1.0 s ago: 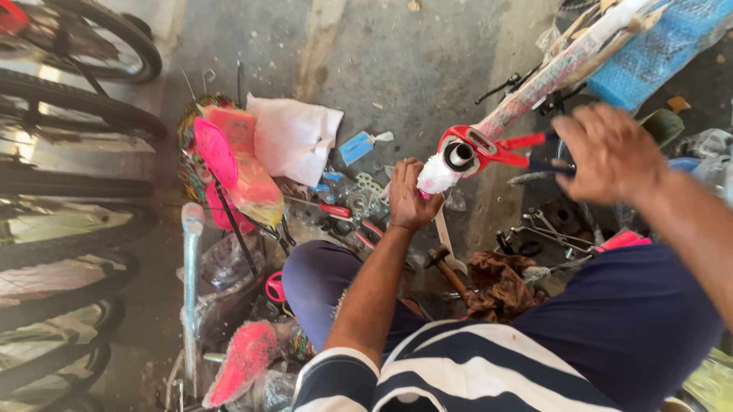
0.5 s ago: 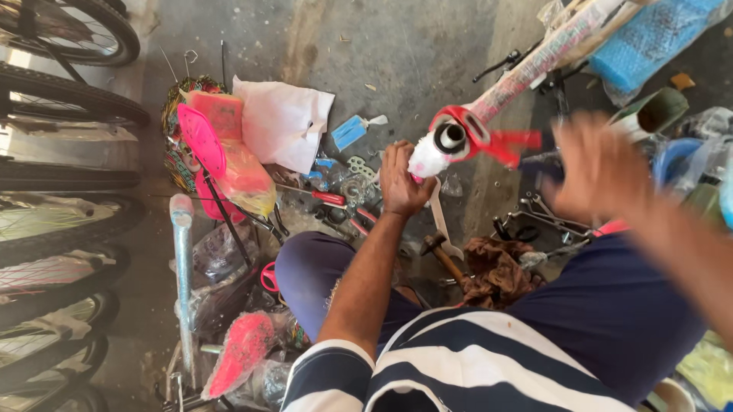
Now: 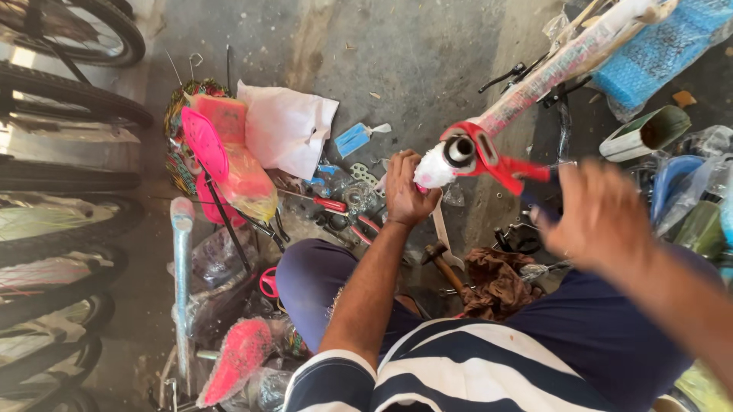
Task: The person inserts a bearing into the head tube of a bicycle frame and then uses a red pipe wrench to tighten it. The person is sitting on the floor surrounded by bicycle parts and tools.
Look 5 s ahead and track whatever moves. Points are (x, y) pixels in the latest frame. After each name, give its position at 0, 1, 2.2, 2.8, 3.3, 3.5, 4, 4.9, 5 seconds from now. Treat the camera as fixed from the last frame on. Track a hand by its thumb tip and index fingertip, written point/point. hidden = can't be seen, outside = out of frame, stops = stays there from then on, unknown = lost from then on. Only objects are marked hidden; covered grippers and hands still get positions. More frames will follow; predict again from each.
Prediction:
red pipe wrench with blue handles: (502, 169) (505, 175) (500, 169) (505, 165) (501, 163) (502, 132) (501, 144) (508, 137) (495, 163)
wrapped pink and white bicycle frame: (527, 92) (535, 88) (531, 86) (534, 80) (532, 80) (531, 76) (530, 81) (540, 72) (536, 77)
right hand: (544, 213)/(576, 177) (518, 219)/(558, 182) (510, 208)/(550, 164) (520, 206)/(563, 182) (520, 204)/(564, 176) (523, 164)/(549, 115) (520, 180)/(548, 146) (525, 171)/(558, 143) (511, 200)/(554, 175)

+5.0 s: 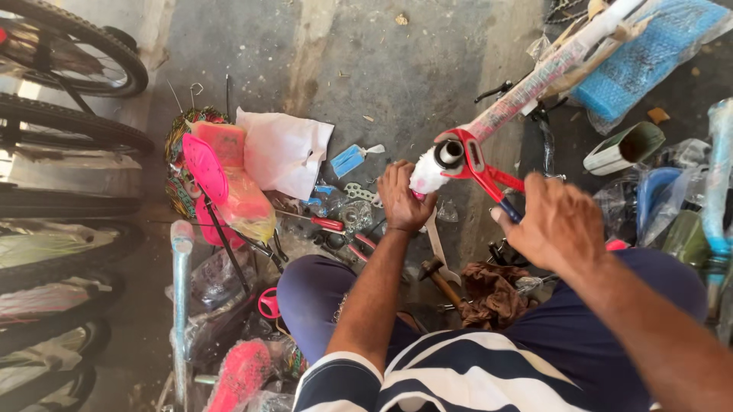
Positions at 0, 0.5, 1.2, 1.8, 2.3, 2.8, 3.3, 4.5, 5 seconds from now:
red pipe wrench with blue handles: (484, 175) (494, 156) (500, 173) (497, 167) (522, 207) (547, 162) (585, 167) outside (639, 300)
wrapped pink and white bicycle frame: (518, 97) (517, 88) (520, 95) (524, 95) (500, 93) (498, 109) (484, 118) (507, 103) (545, 63)
left hand: (435, 192)/(416, 167) (436, 189)/(416, 164) (436, 190)/(418, 165) (438, 189)/(420, 162) (433, 174)/(393, 158) (438, 186)/(399, 168) (441, 190)/(398, 173) (458, 191)/(427, 156) (468, 185)/(435, 150)
right hand: (502, 209)/(540, 185) (507, 190)/(543, 169) (507, 206)/(544, 184) (503, 202)/(536, 176) (503, 212)/(502, 222) (528, 174)/(519, 180) (565, 172)/(550, 182) outside/(611, 407) (578, 361)/(570, 315)

